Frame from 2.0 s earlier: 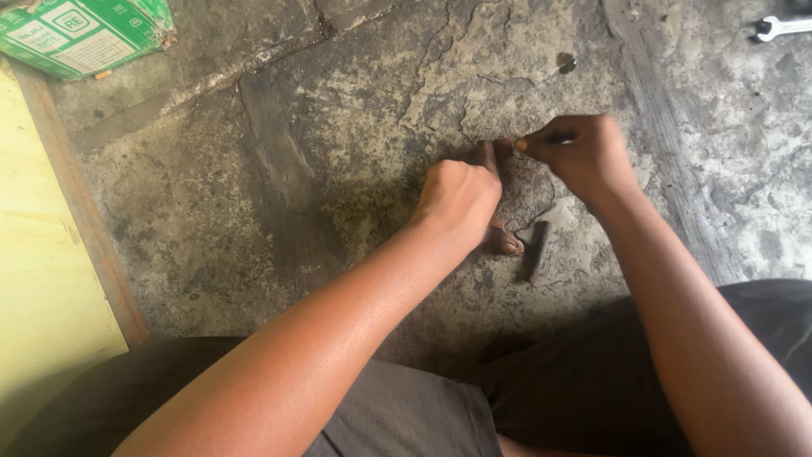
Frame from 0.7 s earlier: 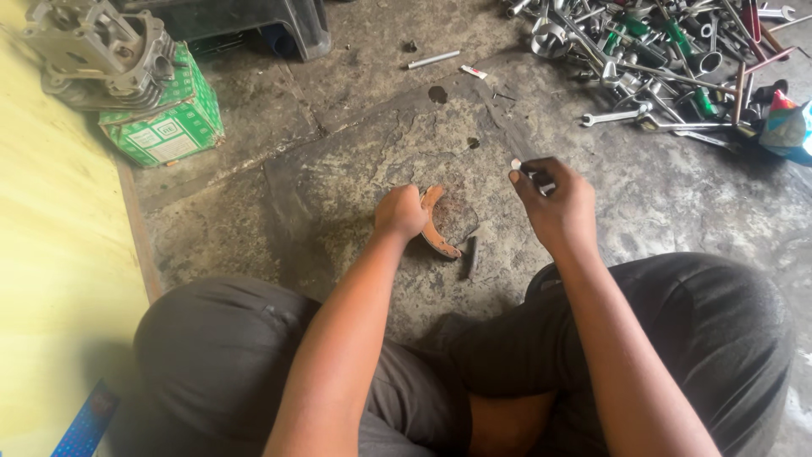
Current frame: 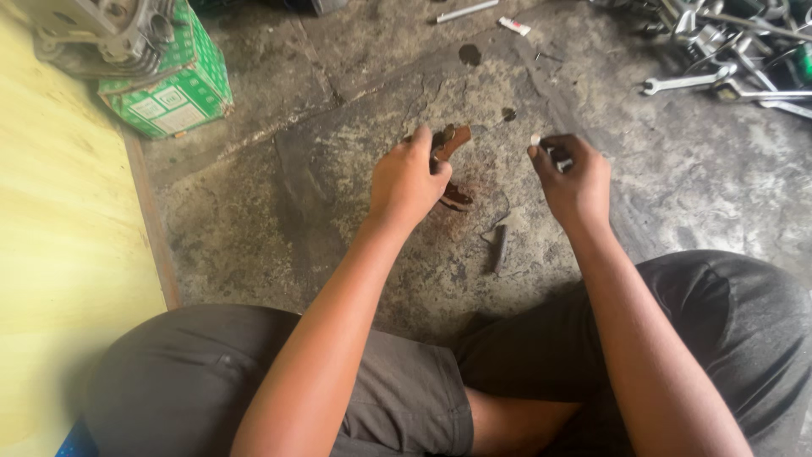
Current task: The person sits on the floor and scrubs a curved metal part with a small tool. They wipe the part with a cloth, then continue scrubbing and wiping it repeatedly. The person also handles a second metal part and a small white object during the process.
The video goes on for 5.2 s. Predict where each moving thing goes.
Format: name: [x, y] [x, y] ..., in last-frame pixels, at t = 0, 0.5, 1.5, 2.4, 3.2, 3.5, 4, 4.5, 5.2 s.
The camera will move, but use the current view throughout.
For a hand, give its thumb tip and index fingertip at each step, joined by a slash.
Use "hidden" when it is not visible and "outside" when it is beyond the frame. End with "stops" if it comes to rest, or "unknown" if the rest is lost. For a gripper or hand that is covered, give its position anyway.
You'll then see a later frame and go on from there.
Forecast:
curved rusty brake shoe: [443, 163] [455, 150] [458, 147] [450, 160] [453, 171] [454, 169] [439, 173] [455, 175] [454, 185]
small flat scraper blade: [535, 142] [538, 139] [536, 143] [514, 153] [515, 151] [522, 153] [519, 158] [492, 173] [485, 152]
left hand: [435, 162]/[427, 153] [439, 169]/[437, 137] [441, 180]/[441, 150] [448, 126]/[451, 126] [453, 140]/[457, 137] [435, 186]/[441, 164] [431, 195]/[415, 179] [430, 206]/[433, 186] [442, 228]/[429, 158]
right hand: [533, 150]/[544, 143] [535, 147]/[545, 140] [534, 150]/[542, 147] [510, 157]/[516, 158] [516, 167]/[519, 154] [515, 164]/[526, 148] [512, 169]/[524, 149] [488, 184]/[496, 163] [496, 166]/[491, 147]

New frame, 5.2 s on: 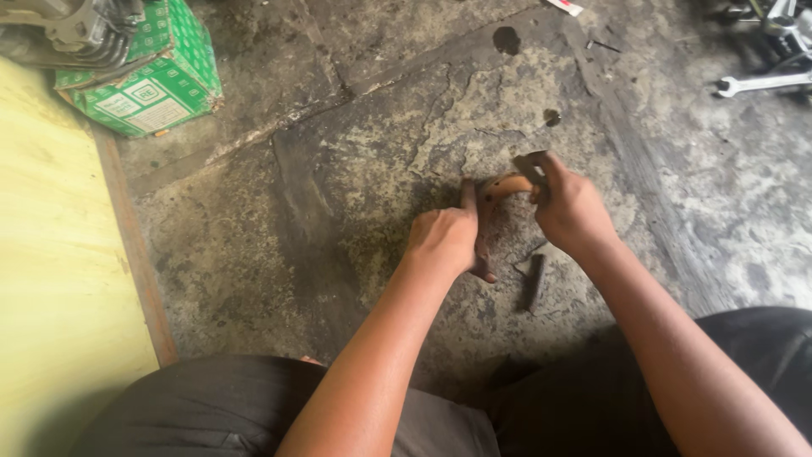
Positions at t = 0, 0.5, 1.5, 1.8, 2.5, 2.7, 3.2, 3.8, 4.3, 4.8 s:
small flat scraper blade: [527, 169] [505, 178] [516, 170] [517, 173] [512, 175] [511, 176] hidden hidden [520, 172] [519, 171]
left hand: [473, 257]/[459, 174] [492, 275]/[475, 173] [475, 244]/[470, 213] [483, 256]/[470, 211] [477, 248]/[472, 238] [477, 244]/[469, 234] [479, 247]/[472, 233] [470, 249]/[472, 242] [473, 254]/[469, 247] [471, 248]/[470, 241]
right hand: [539, 186]/[534, 162] [517, 186]/[525, 187] [525, 181]/[534, 185] [525, 190]/[537, 192] [513, 205]/[523, 195] [512, 180]/[523, 192] [484, 230]/[492, 213] [500, 228]/[503, 224] [519, 180]/[528, 192] [500, 223]/[493, 215]

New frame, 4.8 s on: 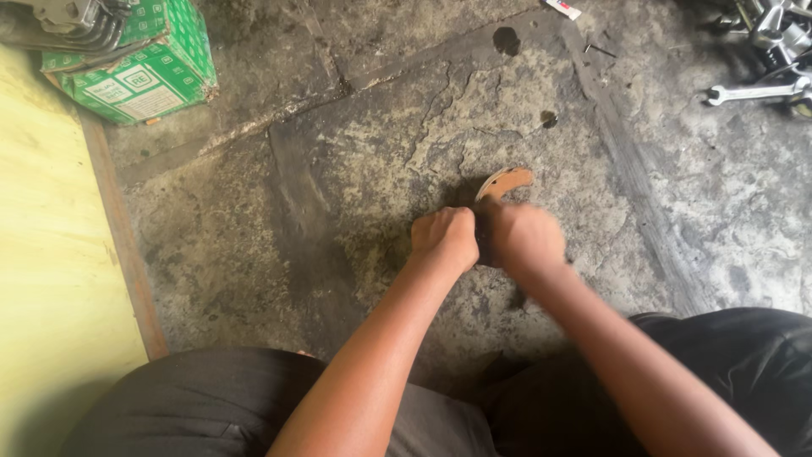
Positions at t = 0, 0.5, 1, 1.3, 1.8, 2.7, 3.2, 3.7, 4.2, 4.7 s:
curved rusty brake shoe: [490, 194] [488, 205] [492, 191] [490, 193] [489, 202] [500, 179] [503, 174] [508, 190] [511, 194] [535, 178]
small flat scraper blade: [512, 164] [511, 164] [524, 159] [533, 155] [548, 149] [532, 159] [533, 154] [561, 165] [532, 183] [518, 183]
left hand: [463, 240]/[463, 234] [462, 245]/[460, 236] [459, 243]/[461, 234] [470, 244]/[463, 230] [500, 258]/[464, 236] [464, 220]/[479, 169] [478, 207]/[473, 184] [463, 214]/[464, 210] [470, 221]/[474, 210] [473, 215]/[481, 207]
right hand: [493, 216]/[486, 208] [519, 170]/[519, 183] [495, 204]/[506, 217] [481, 214]/[493, 217] [543, 153]/[545, 160] [537, 171]/[543, 176] [543, 166]/[546, 167] [562, 185]/[562, 189] [534, 196]/[545, 191] [507, 195]/[517, 197]

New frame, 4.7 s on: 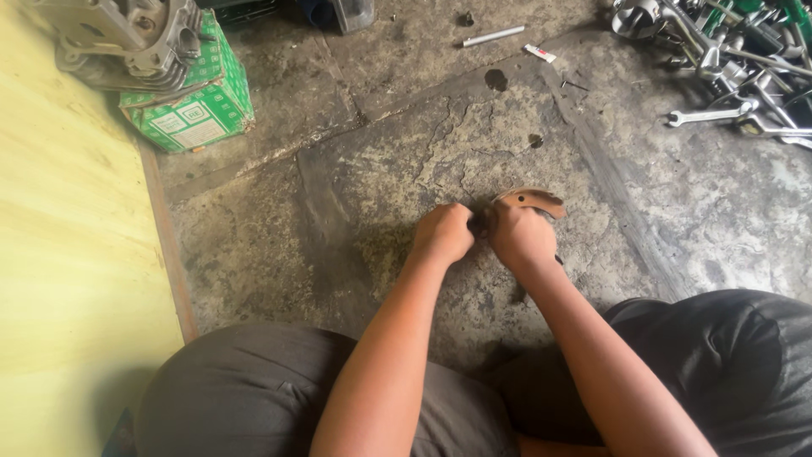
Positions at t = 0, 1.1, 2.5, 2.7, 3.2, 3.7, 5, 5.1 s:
small flat scraper blade: [500, 203] hidden hidden hidden hidden [522, 189] [514, 186] [512, 185]
gray cloth rag: hidden hidden hidden hidden [280, 193] [273, 202] [505, 430] [505, 430]
left hand: [463, 232]/[470, 226] [471, 233]/[470, 230] [469, 234]/[468, 235] [468, 227]/[469, 228] [466, 225]/[469, 228] [343, 187]/[315, 175] [525, 248]/[501, 244] [508, 225]/[483, 213]
right hand: [491, 213]/[500, 216] [499, 214]/[506, 218] [516, 187]/[524, 194] [498, 211]/[503, 214] [502, 206]/[504, 212] [527, 195]/[527, 191] [517, 198]/[522, 201] [519, 194]/[521, 197]

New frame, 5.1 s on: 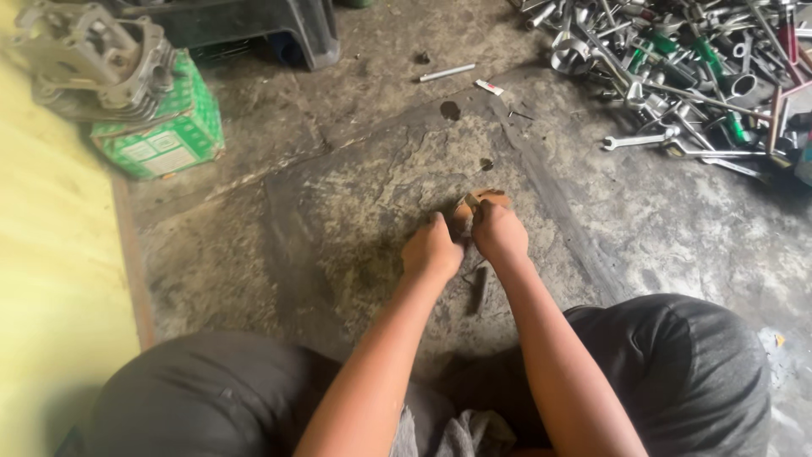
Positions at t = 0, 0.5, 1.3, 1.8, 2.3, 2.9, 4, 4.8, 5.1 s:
small flat scraper blade: [472, 201] [469, 195] hidden hidden [480, 188] [484, 187] hidden hidden hidden
left hand: [467, 237]/[444, 227] [435, 239]/[442, 217] [442, 245]/[438, 243] [440, 239]/[439, 238] [439, 239]/[439, 234] [443, 236]/[441, 235] [445, 232]/[441, 212] [446, 238]/[440, 237] [444, 241]/[438, 241]
right hand: [479, 208]/[482, 212] [473, 200]/[478, 204] [468, 204]/[477, 211] [466, 217]/[462, 215] [479, 215]/[466, 210] [478, 211]/[474, 206] [479, 214]/[481, 215] [480, 221]/[476, 216] [485, 228]/[488, 224]

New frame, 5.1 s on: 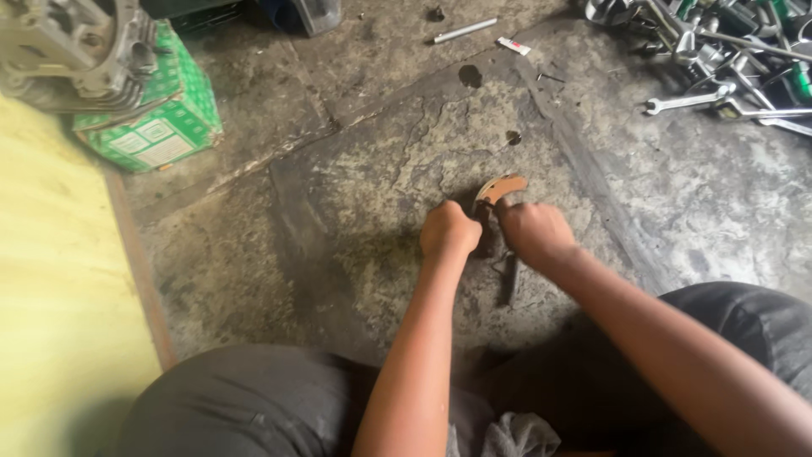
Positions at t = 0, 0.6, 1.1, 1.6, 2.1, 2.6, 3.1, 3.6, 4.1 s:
small flat scraper blade: hidden [512, 165] [510, 165] [508, 164] [507, 164] [507, 162] [507, 160] [507, 157] [547, 148]
left hand: [467, 225]/[460, 224] [475, 216]/[465, 204] [476, 210]/[466, 205] [472, 221]/[464, 216] [475, 219]/[468, 210] [473, 222]/[468, 218] [483, 217]/[474, 225] [480, 226]/[475, 224] [477, 191]/[471, 193]
right hand: [513, 209]/[515, 204] [504, 183]/[507, 185] [498, 197]/[496, 202] [496, 187]/[498, 193] [506, 190]/[502, 189] [498, 188]/[497, 186] [506, 188]/[500, 184] [520, 166]/[525, 170] [542, 156]/[549, 159]

